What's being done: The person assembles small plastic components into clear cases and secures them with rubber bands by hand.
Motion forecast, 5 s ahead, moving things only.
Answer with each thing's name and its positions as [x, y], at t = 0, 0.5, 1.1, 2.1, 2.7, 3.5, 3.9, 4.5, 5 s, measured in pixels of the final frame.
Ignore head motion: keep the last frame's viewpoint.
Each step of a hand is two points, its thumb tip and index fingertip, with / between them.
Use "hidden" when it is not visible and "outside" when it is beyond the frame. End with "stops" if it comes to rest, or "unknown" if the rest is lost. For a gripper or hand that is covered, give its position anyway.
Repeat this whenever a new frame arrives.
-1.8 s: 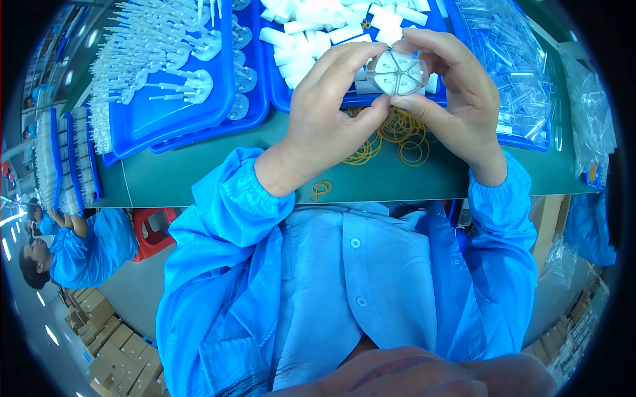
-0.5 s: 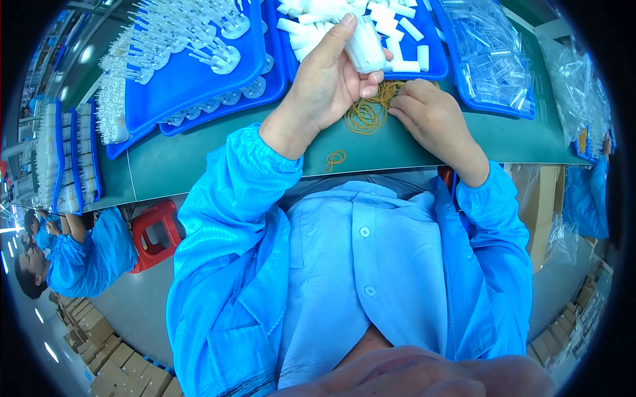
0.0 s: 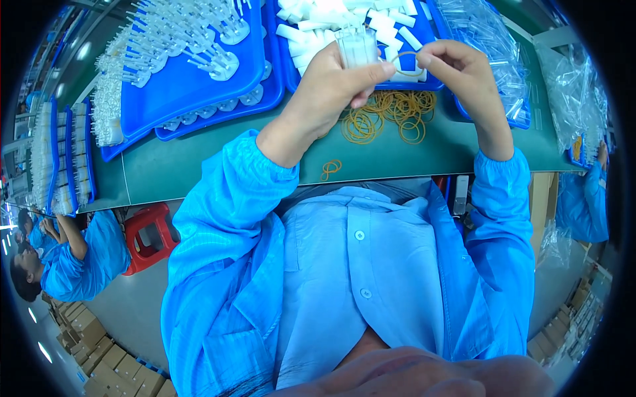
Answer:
round bundle of clear cases with white inserts: [358, 50] [384, 79] [360, 53] [414, 104] [378, 85] [124, 125] [117, 134] hidden hidden
yellow rubber band: [407, 65] [399, 52] [365, 77] [418, 91] [220, 99] [129, 129] [127, 131] hidden hidden
left hand: [389, 68]/[385, 60] [386, 92]/[380, 66] [380, 78]/[382, 70] [413, 127]/[403, 76] [387, 121]/[377, 69] [137, 124]/[119, 130] [124, 130]/[100, 138] [103, 95]/[100, 94] [334, 30]/[336, 4]
right hand: [422, 62]/[420, 60] [419, 47]/[408, 50] [395, 97]/[383, 83] [399, 128]/[449, 34] [387, 112]/[400, 36] [402, 85]/[393, 59] [415, 86]/[405, 60] [448, 93]/[445, 80] [371, 57]/[364, 46]

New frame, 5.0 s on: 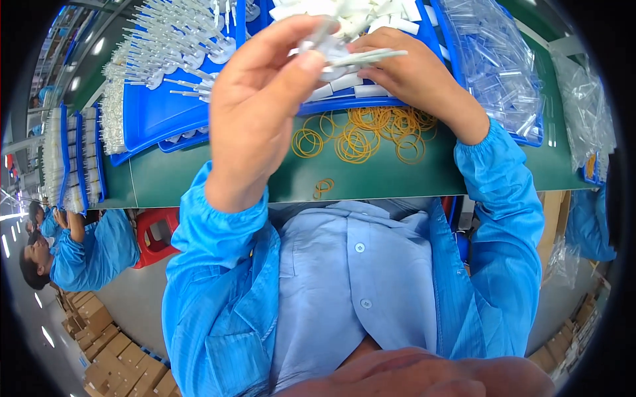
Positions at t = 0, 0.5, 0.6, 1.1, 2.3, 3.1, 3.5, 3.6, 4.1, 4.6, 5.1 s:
white plastic pronged holder: [333, 56] [337, 53] [339, 52] [321, 43] [353, 57] [350, 55] [357, 60] [356, 58] [321, 38] [323, 46] [338, 55]
white foam sleeve: hidden hidden hidden [374, 38] [405, 36] [391, 45] [375, 59] [373, 57] [341, 38] [342, 44] [359, 55]
white foam sleeve: hidden hidden hidden hidden hidden hidden hidden hidden hidden [390, 48] [412, 31]
left hand: [306, 52]/[313, 19] [322, 57]/[317, 40] [324, 55]/[323, 40] [304, 48]/[304, 34] [351, 79]/[339, 43] [350, 75]/[337, 41] [356, 76]/[345, 41] [356, 77]/[345, 42] [331, 56]/[305, 29] [333, 63]/[307, 35] [344, 75]/[322, 44]
right hand: [367, 69]/[359, 57] [349, 74]/[340, 56] [350, 75]/[340, 59] [377, 53]/[374, 36] [418, 39]/[413, 7] [422, 44]/[407, 27] [403, 61]/[395, 47] [401, 62]/[393, 47] [389, 60]/[392, 51] [389, 57]/[394, 49] [430, 37]/[420, 21]

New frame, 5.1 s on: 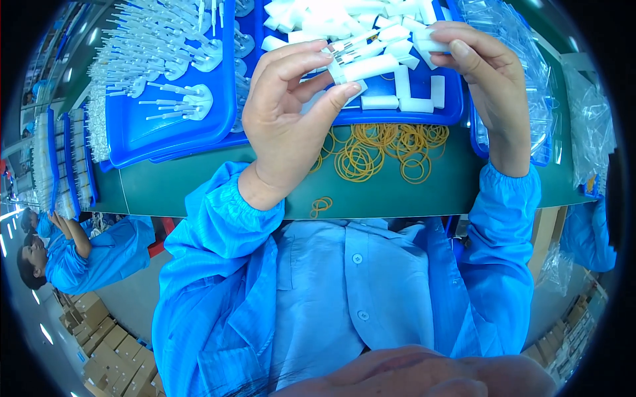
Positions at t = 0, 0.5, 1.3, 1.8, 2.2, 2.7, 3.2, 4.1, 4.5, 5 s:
white plastic pronged holder: [346, 66] [359, 73] [363, 72] [365, 78] [347, 70] [335, 64] [327, 58] [342, 67] [352, 73] [356, 77]
white foam sleeve: [371, 67] [383, 79] [387, 83] [387, 87] [374, 78] [357, 67] [355, 61] [366, 67] [376, 74] [381, 79]
white foam sleeve: [430, 41] [422, 51] [399, 64] [385, 72] [368, 62] [353, 57] hidden hidden hidden hidden
white foam sleeve: hidden hidden hidden hidden hidden [408, 65] [414, 41] [433, 39] [430, 41] [419, 48]
left hand: [351, 89]/[327, 52] [364, 96]/[346, 67] [358, 97]/[350, 68] [363, 101]/[351, 69] [355, 85]/[336, 45] [347, 83]/[327, 45] [338, 76]/[319, 38] [353, 89]/[336, 44] [360, 95]/[342, 50] [364, 97]/[348, 51]
right hand: [450, 50]/[441, 30] [442, 49]/[428, 21] [436, 63]/[422, 43] [420, 78]/[411, 66] [426, 55]/[418, 37] [407, 63]/[409, 54] [419, 54]/[423, 41] [443, 56]/[434, 36] [445, 43]/[440, 19] [448, 47]/[438, 24]

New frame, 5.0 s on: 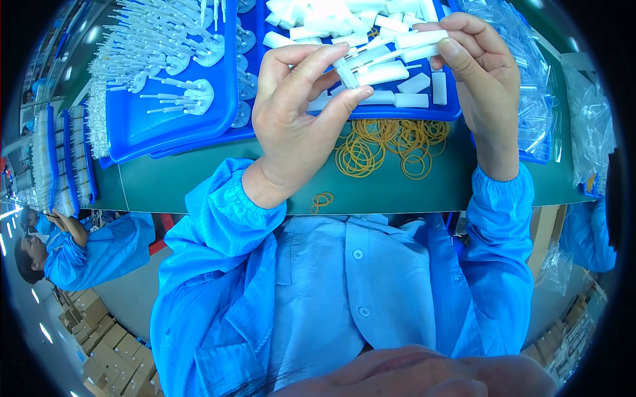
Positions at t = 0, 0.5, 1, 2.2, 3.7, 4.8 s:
white plastic pronged holder: [358, 72] [358, 72] [362, 75] [363, 76] [338, 57] [351, 66]
white foam sleeve: [383, 74] [382, 77] [383, 81] [387, 83] [364, 60] [377, 69]
white foam sleeve: [420, 45] [421, 51] [416, 58] [391, 67] [354, 43] [365, 44]
white foam sleeve: hidden hidden hidden hidden [411, 34] [429, 40]
left hand: [366, 92]/[350, 46] [364, 92]/[351, 48] [357, 94]/[354, 53] [363, 95]/[356, 52] [347, 79]/[328, 36] [361, 90]/[343, 43]
right hand: [449, 44]/[440, 21] [446, 50]/[437, 23] [448, 48]/[443, 28] [421, 74]/[409, 55] [419, 50]/[422, 34] [456, 49]/[444, 27]

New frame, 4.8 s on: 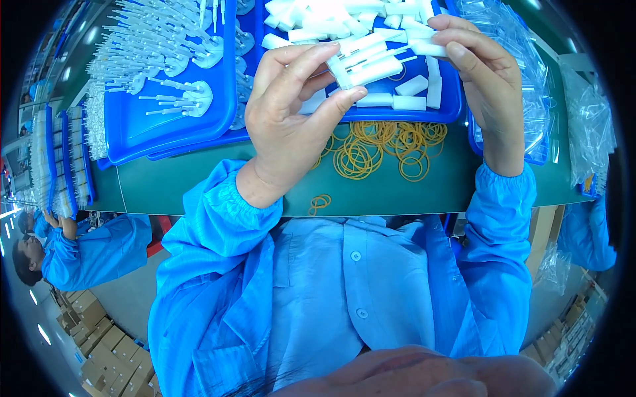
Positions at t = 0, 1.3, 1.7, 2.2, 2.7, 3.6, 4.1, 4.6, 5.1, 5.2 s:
white plastic pronged holder: [350, 68] [365, 76] [349, 71] [336, 60] [351, 67] [349, 66] [356, 73] stops
white foam sleeve: [376, 71] [389, 81] hidden hidden hidden hidden hidden hidden hidden hidden
white foam sleeve: [427, 43] [392, 68] [370, 72] [360, 63] [376, 74] [374, 71] [380, 80] stops
white foam sleeve: hidden hidden hidden [415, 36] [434, 48] [435, 55] [427, 66] stops
left hand: [360, 92]/[342, 45] [360, 99]/[354, 55] [359, 92]/[344, 52] [347, 81]/[324, 42] [360, 90]/[339, 47] [360, 91]/[340, 48] [360, 95]/[346, 51] stops
right hand: [454, 51]/[442, 29] [422, 71]/[413, 55] [435, 58]/[423, 41] [423, 36]/[421, 22] [442, 55]/[433, 34] [449, 63]/[441, 42] [446, 64]/[439, 41] [442, 57]/[431, 44] stops

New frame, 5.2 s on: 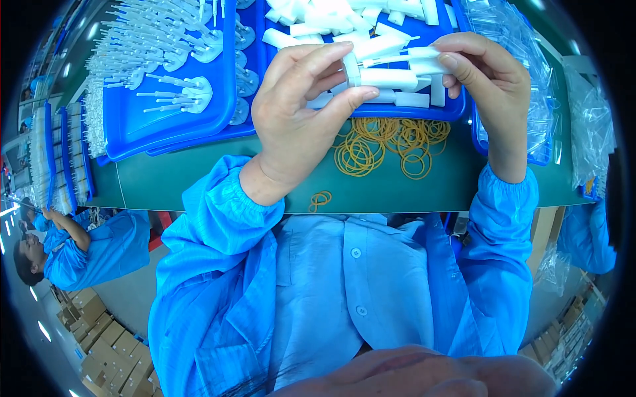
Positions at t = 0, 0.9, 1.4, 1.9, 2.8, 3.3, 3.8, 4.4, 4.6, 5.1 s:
white plastic pronged holder: [363, 67] [368, 70] [367, 69] [368, 69] [352, 62] [347, 54] [348, 56] [338, 55] [341, 54] [344, 57]
white foam sleeve: [429, 61] [405, 64] [397, 66] [395, 65] [370, 62] [365, 49] [367, 54] [360, 54] [363, 52] [365, 53]
clear plastic case: hidden hidden hidden hidden hidden [514, 42] [442, 41] [451, 38] [443, 39] [445, 45]
left hand: [362, 91]/[353, 47] [365, 94]/[360, 54] [368, 90]/[356, 48] [365, 92]/[359, 47] [339, 63]/[339, 39] [329, 51]/[337, 28] [339, 64]/[335, 30] [345, 68]/[337, 29] [349, 69]/[339, 30] [356, 75]/[345, 34]
right hand: [448, 57]/[438, 42] [435, 61]/[414, 44] [427, 72]/[418, 54] [422, 72]/[420, 56] [504, 48]/[504, 35] [507, 40]/[505, 23] [471, 49]/[450, 22] [478, 48]/[459, 24] [476, 49]/[459, 25] [465, 60]/[459, 31]

